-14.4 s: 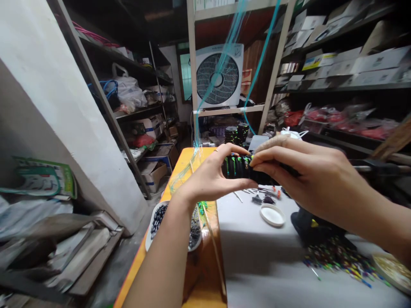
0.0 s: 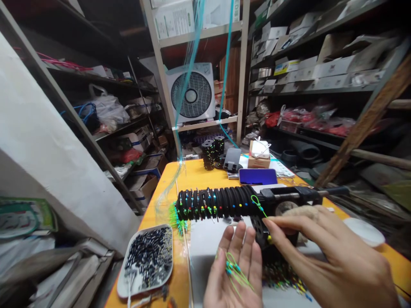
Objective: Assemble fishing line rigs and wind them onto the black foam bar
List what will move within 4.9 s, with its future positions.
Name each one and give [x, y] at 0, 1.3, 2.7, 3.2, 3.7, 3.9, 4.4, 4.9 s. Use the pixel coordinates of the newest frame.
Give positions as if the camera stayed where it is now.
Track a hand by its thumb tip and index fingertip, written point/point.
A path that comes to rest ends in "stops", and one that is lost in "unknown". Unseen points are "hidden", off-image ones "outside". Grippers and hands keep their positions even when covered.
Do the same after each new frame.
green cord loop connector: hidden [252, 234] [242, 210] [247, 212] stops
green cord loop connector: hidden hidden hidden hidden [238, 241] [238, 209] [242, 209] [242, 209]
green cord loop connector: hidden hidden hidden hidden hidden hidden [212, 282] [226, 248]
green cord loop connector: [235, 272] [221, 271] [216, 274] [218, 278] [206, 283] [203, 285] [213, 286] [211, 283]
left hand: [226, 248]/[228, 230] [213, 246]/[216, 232] [204, 248]/[209, 231] [206, 248]/[209, 230] [196, 252]/[198, 235] [192, 255]/[197, 236] [196, 252]/[204, 235] [189, 256]/[200, 239]
right hand: [273, 229]/[272, 230] [260, 242]/[265, 248] [253, 226]/[258, 235] [260, 268]/[254, 263] [246, 255]/[246, 261] [245, 217]/[249, 228] unknown

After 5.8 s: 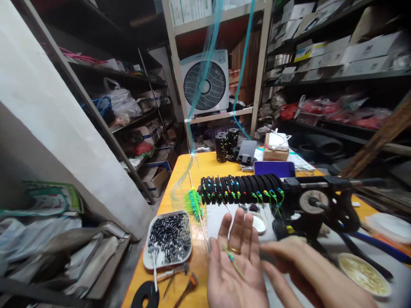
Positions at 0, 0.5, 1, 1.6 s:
green cord loop connector: [232, 260] [239, 263] [257, 222] [250, 201]
left hand: [208, 235]/[222, 218] [211, 235]/[238, 226] [203, 244]/[217, 237] [209, 226]/[221, 216]

